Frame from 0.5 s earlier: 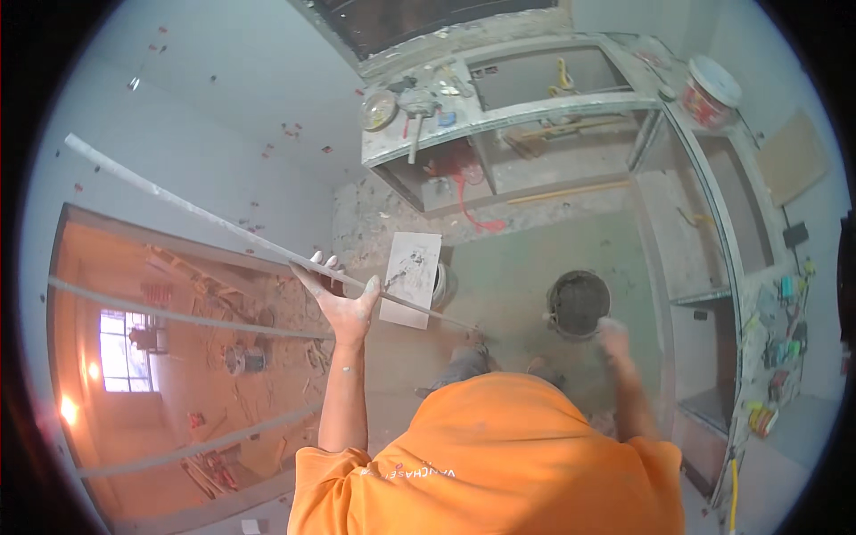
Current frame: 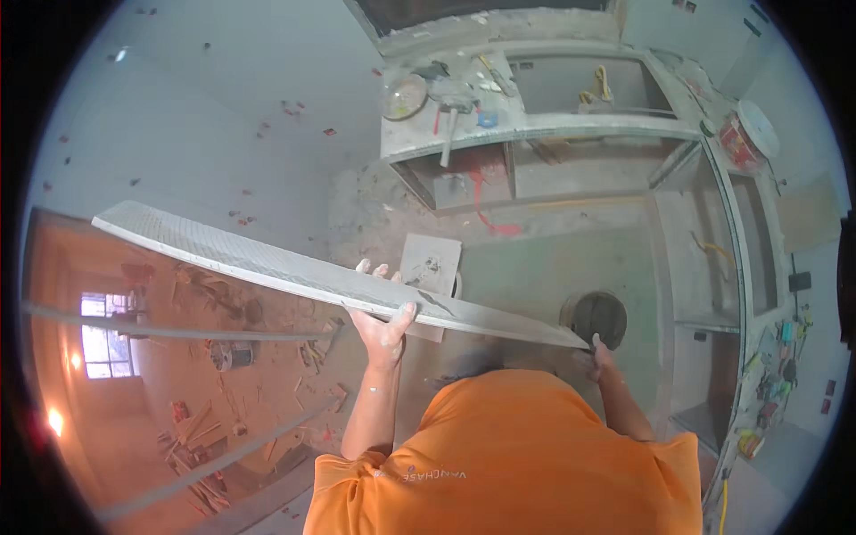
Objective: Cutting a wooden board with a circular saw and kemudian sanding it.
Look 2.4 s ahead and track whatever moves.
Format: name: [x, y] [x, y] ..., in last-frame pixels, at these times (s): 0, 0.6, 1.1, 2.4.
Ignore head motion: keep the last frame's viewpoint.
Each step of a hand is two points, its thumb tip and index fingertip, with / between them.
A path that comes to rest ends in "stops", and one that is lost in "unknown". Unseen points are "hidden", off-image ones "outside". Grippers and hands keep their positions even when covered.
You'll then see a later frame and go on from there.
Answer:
long narrow beige board: [388, 298] [425, 301] [455, 286] [455, 269]
left hand: [406, 305]/[354, 268] [381, 284]/[382, 274] [403, 304]/[407, 303] [464, 342]/[458, 342]
right hand: [595, 331]/[583, 340] [601, 351]/[604, 344] [566, 252]/[571, 248] [563, 356]/[558, 361]

